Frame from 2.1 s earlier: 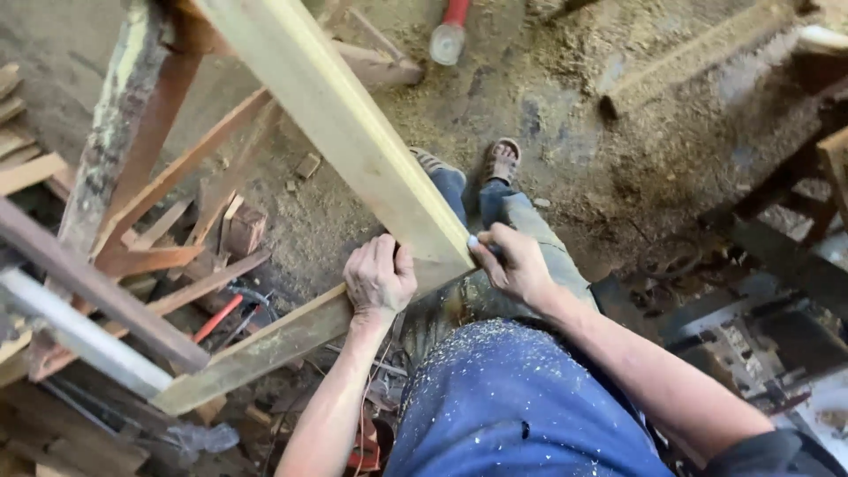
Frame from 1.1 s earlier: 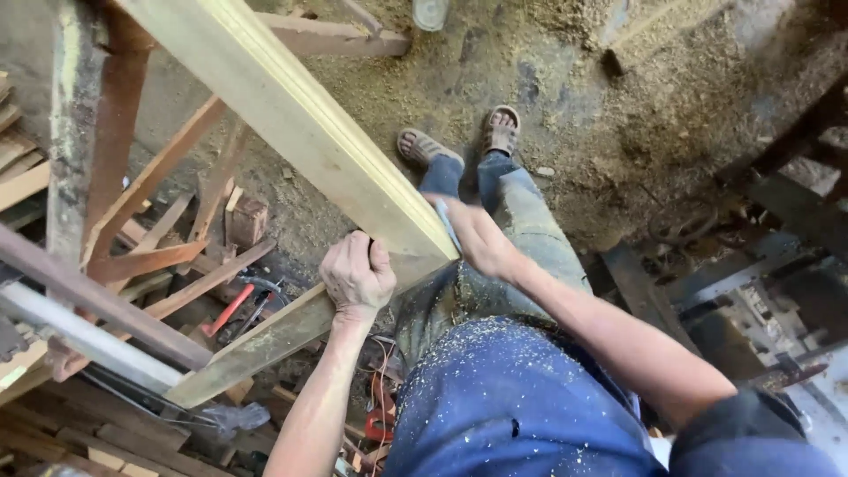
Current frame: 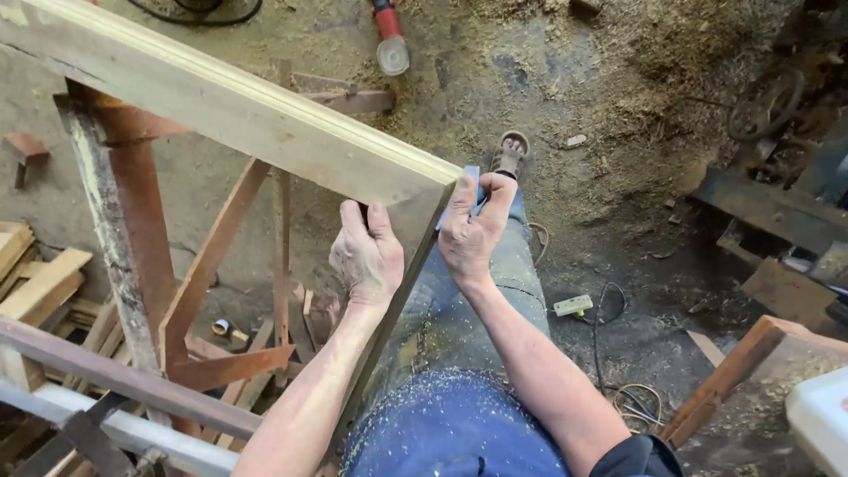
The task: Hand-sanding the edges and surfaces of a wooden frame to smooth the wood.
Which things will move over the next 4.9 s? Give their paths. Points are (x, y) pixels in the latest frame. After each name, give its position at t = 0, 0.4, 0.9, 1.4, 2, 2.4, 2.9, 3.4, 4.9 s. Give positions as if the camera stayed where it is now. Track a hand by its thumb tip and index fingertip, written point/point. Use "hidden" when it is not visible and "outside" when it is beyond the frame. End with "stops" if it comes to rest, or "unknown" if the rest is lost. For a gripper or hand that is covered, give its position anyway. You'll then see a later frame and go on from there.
folded blue sandpaper: (469, 188) (459, 226) (479, 170) (465, 205) (479, 117) (408, 147) (184, 42) (339, 102) (428, 148)
left hand: (376, 204)/(368, 216) (382, 207)/(370, 215) (383, 209)/(373, 218) (380, 209)/(370, 219) (382, 209)/(372, 217) (378, 206)/(374, 215) (363, 190)/(372, 219) (361, 193)/(366, 219) (345, 193)/(349, 201)
right hand: (468, 182)/(473, 186) (459, 204)/(459, 212) (478, 172)/(476, 180) (484, 182)/(475, 189) (476, 96)/(477, 118) (392, 154)/(408, 155) (180, 51)/(207, 49) (329, 113)/(327, 101) (407, 149)/(424, 154)

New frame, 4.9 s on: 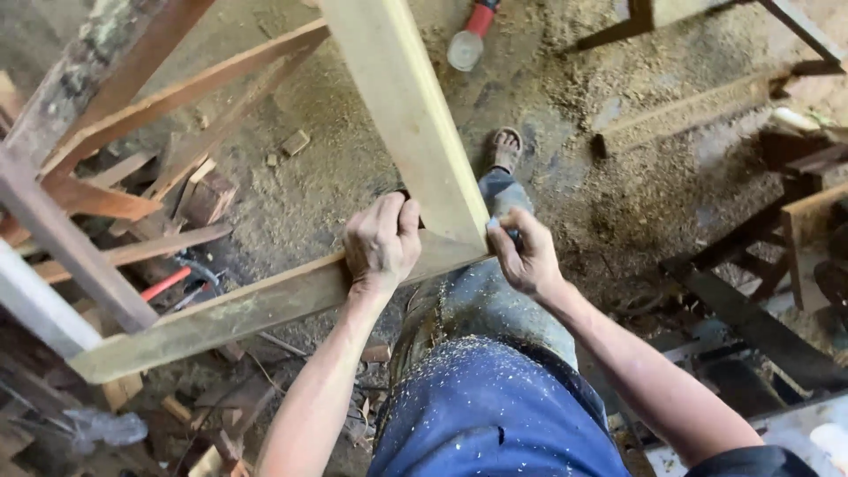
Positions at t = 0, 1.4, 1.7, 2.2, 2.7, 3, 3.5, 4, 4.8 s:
folded blue sandpaper: (500, 227) outside outside outside outside outside (427, 35) (460, 115) (446, 99)
left hand: (415, 203)/(408, 207) (412, 198)/(404, 201) (404, 176)/(393, 185) (409, 192)/(399, 207) (407, 182)/(396, 206) (412, 201)/(399, 218) (417, 202)/(403, 217) (415, 203)/(404, 207) (412, 200)/(402, 218)
right hand: (485, 213)/(493, 226) outside outside outside outside outside (417, 41)/(432, 46) (452, 132)/(470, 138) (437, 87)/(450, 98)

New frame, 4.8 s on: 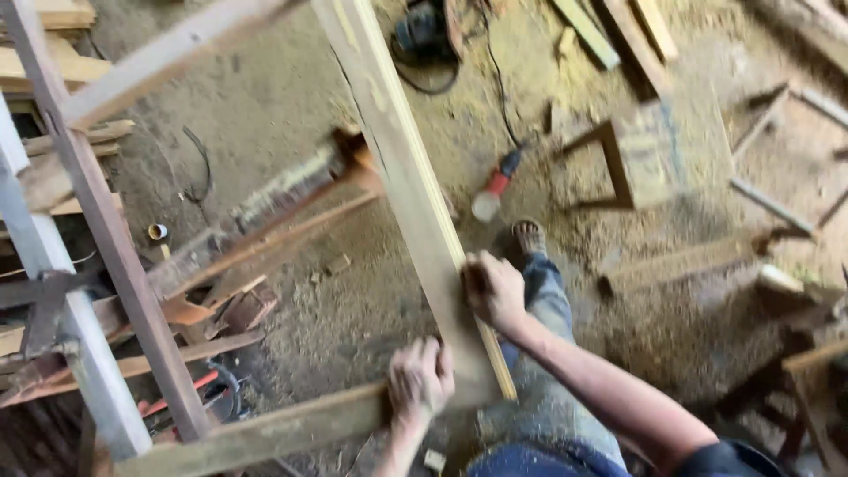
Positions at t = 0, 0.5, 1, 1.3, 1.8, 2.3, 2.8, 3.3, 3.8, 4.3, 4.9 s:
folded blue sandpaper: (474, 276) outside (459, 226) (459, 245) (471, 276) (436, 173) outside outside outside outside outside
left hand: (446, 347)/(436, 360) (444, 345)/(433, 346) (442, 340)/(427, 340) (443, 340)/(427, 338) (439, 340)/(425, 343) (335, 183)/(326, 177) (327, 136)/(322, 138) (320, 123)/(315, 131) (325, 143)/(317, 140) (325, 138)/(317, 135) (318, 126)/(316, 135)
right hand: (468, 267)/(478, 276) outside (449, 223)/(454, 224) (451, 233)/(451, 233) (461, 247)/(467, 246) (429, 154)/(429, 171) outside outside outside outside outside

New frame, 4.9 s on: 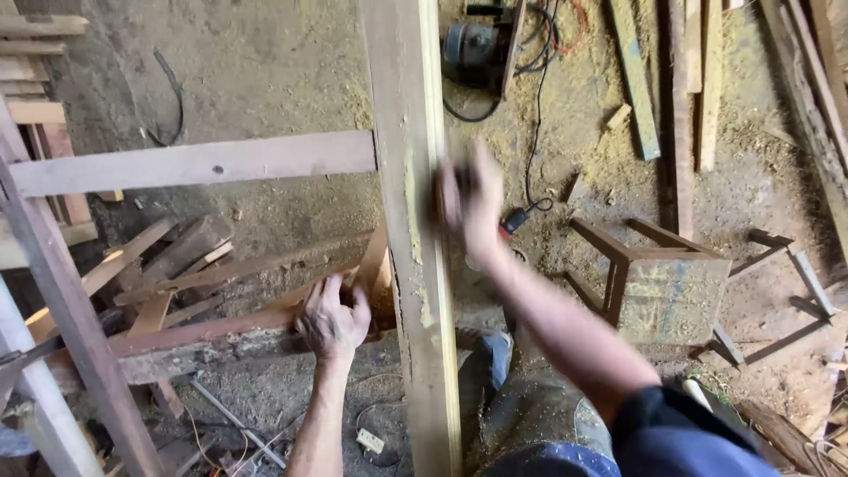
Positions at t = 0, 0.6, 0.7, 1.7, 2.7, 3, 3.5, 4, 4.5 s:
folded blue sandpaper: (460, 179) (462, 358) (462, 335) (451, 106) (449, 111) outside outside (449, 138) (441, 15)
right hand: (461, 155)/(453, 192) (460, 315)/(462, 350) (452, 315)/(450, 331) (441, 96)/(454, 101) (451, 87)/(450, 97) outside outside (438, 121)/(449, 136) outside/(438, 52)

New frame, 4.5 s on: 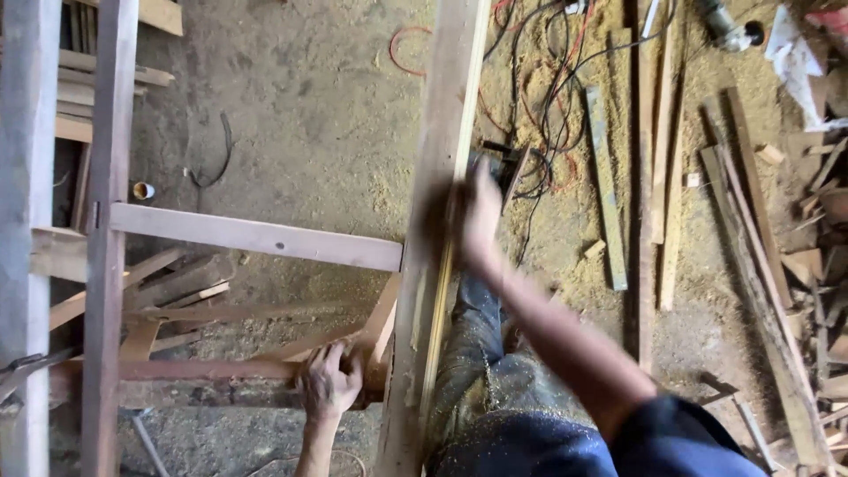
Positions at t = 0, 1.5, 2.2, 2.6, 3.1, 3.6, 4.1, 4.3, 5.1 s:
folded blue sandpaper: (468, 188) (465, 259) (481, 111) (489, 79) (479, 116) (501, 24) outside outside (493, 17)
right hand: (479, 167)/(461, 209) (455, 263)/(466, 242) (479, 109)/(478, 112) (493, 50)/(479, 75) (470, 95)/(463, 116) (497, 9)/(496, 17) outside outside (482, 1)/outside

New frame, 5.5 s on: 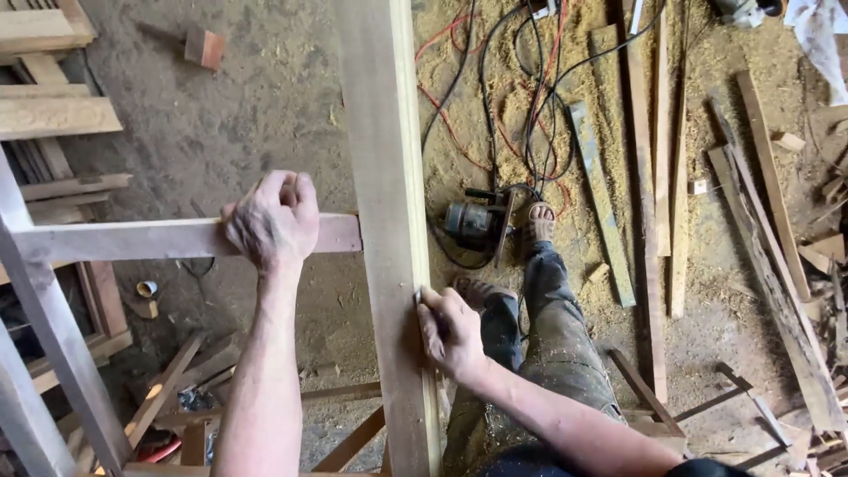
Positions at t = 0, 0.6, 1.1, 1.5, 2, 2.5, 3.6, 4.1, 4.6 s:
folded blue sandpaper: (431, 311) (432, 167) (425, 83) (432, 142) (425, 110) (426, 45) outside outside outside
left hand: (304, 174)/(300, 184) (300, 176)/(296, 187) (305, 178)/(300, 188) (308, 180)/(301, 187) (310, 183)/(308, 190) (309, 197)/(305, 191) (315, 217)/(308, 212) unknown
right hand: (413, 293)/(419, 303) (415, 177)/(418, 188) (417, 104)/(418, 119) (423, 120)/(417, 173) (440, 60)/(420, 135) outside/(406, 49) outside outside outside

